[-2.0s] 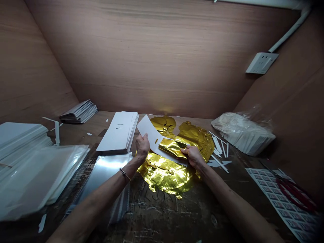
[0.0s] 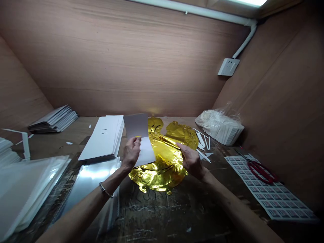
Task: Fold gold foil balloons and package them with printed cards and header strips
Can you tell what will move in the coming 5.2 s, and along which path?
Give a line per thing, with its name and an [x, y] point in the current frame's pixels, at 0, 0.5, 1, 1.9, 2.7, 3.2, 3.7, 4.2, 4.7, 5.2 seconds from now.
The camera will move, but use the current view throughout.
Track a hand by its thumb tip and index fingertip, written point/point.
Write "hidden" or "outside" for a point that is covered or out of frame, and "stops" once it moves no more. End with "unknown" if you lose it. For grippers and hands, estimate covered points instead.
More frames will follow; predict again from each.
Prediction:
white printed folding card: [139, 137] [131, 137] stops
folded gold foil balloon: [166, 149] [155, 160] [155, 161] [158, 160] [160, 161] [159, 165] [158, 168] [155, 174] [154, 176] [154, 177]
left hand: [146, 140]/[145, 142] [153, 148]/[154, 147] [157, 148]/[159, 150] [154, 155]/[155, 154] [154, 152]/[153, 153] [152, 158]/[150, 163] [144, 166]/[149, 163] [142, 164]/[143, 165] [147, 167]/[145, 169] [150, 212]/[160, 172]
right hand: [181, 152]/[175, 146] [162, 173]/[156, 159] [155, 154]/[156, 154] [166, 154]/[165, 152] [169, 157]/[168, 154] [168, 160]/[167, 161] [173, 169]/[164, 164] [169, 174]/[163, 172] [165, 182]/[164, 182] [162, 184]/[159, 183]

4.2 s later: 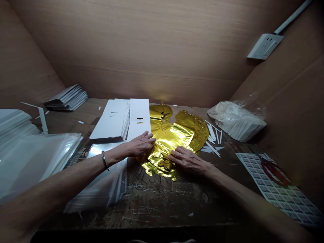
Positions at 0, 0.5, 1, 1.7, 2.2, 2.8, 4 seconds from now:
folded gold foil balloon: [160, 160] [159, 162] [159, 163] [158, 166] [157, 159] [156, 152] [157, 158]
left hand: [148, 149]/[149, 150] [153, 153]/[151, 154] [154, 194]/[166, 159] unknown
right hand: [175, 162]/[169, 160] [171, 169]/[170, 169] [168, 171]/[164, 169] [169, 167]/[159, 162] [165, 152]/[164, 154] [163, 150]/[163, 154] [161, 158]/[153, 152]

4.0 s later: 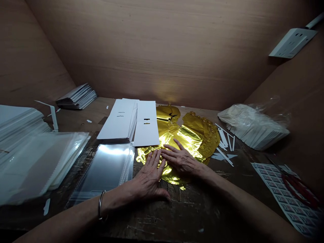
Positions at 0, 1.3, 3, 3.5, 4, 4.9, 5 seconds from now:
white printed folding card: [147, 122] [147, 122] [158, 143] [165, 148] [176, 154] [172, 155] [171, 154]
folded gold foil balloon: [164, 164] [167, 134] [175, 149] [177, 151] hidden hidden hidden
left hand: [170, 202]/[167, 159] [164, 132]/[161, 126] [143, 115]/[138, 119] [160, 146]/[162, 134] [177, 187]/[178, 153] [158, 137]/[154, 140] [160, 147]/[153, 146]
right hand: [169, 164]/[160, 157] [172, 134]/[169, 132] [175, 146]/[178, 145] [178, 150]/[179, 149] [187, 146]/[186, 144] unknown

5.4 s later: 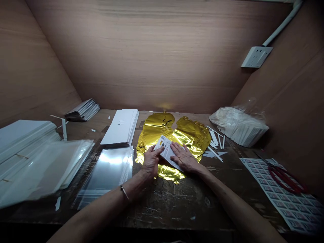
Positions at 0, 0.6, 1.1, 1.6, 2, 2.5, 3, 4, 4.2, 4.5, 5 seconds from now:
white printed folding card: [168, 152] [175, 153] [174, 150] [178, 140] [176, 128] [181, 146] [175, 166] [172, 149] [168, 148] stops
clear plastic sleeve: [110, 173] [110, 173] [112, 173] [159, 146] [159, 130] [154, 128] [156, 129] [159, 128] [157, 128] [156, 130] [157, 132]
left hand: [163, 147]/[161, 145] [153, 156]/[153, 146] [139, 153]/[142, 145] [179, 159]/[180, 154] [164, 135]/[162, 136] [156, 135]/[154, 137] [156, 135]/[155, 138] [158, 134]/[157, 138] [160, 137]/[160, 135] [157, 134]/[157, 132] [160, 135]/[161, 133]
right hand: [171, 157]/[170, 145] [179, 148]/[181, 148] [180, 146]/[181, 147] [182, 135]/[184, 136] [179, 124]/[182, 123] [182, 135]/[185, 136] [174, 154]/[179, 153] [174, 143]/[178, 145] [171, 141]/[174, 138] [169, 142]/[172, 135] [170, 142]/[172, 135]

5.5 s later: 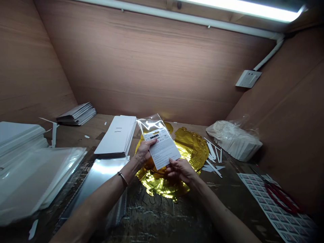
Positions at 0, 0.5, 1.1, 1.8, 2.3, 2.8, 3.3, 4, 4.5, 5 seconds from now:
white printed folding card: [162, 148] [159, 145] [161, 142] [160, 143] [162, 142] [160, 143] [160, 143] [160, 143] [161, 144] [163, 141]
clear plastic sleeve: [156, 137] [158, 143] [161, 142] [160, 142] [162, 142] [160, 143] [160, 143] [160, 143] [161, 144] [163, 141]
thin white straw: hidden hidden hidden hidden hidden hidden [224, 167] [218, 162] [181, 164] [182, 158]
left hand: [157, 139]/[157, 137] [159, 145]/[160, 144] [161, 150]/[162, 149] [159, 151]/[160, 149] [161, 154]/[158, 155] [192, 164]/[190, 171] [221, 169]/[217, 169] [184, 156]/[185, 146] [161, 154]/[160, 152] [165, 149]/[163, 150]

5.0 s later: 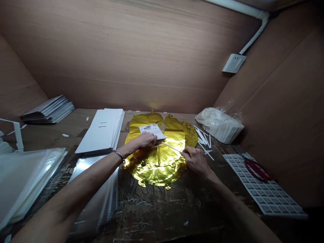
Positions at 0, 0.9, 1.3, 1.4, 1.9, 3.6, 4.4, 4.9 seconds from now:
white printed folding card: [152, 133] [152, 132] [158, 129] [158, 127] [152, 132] [150, 129] [145, 135] [152, 134]
clear plastic sleeve: [152, 133] [152, 132] [158, 129] [158, 127] [152, 132] [150, 129] [145, 135] [152, 134]
thin white straw: [172, 147] [165, 136] [163, 133] [162, 131] [163, 135] [156, 137] [156, 150] [160, 140]
left hand: [155, 141]/[153, 142] [156, 136]/[154, 138] [156, 131]/[154, 134] [156, 128]/[154, 131] [156, 138]/[156, 138] unknown
right hand: [183, 152]/[184, 156] [173, 136]/[172, 136] [172, 131]/[171, 131] [170, 127]/[171, 126] [170, 133]/[171, 134] [160, 138]/[158, 138] [165, 143]/[163, 143] [172, 139]/[170, 139]

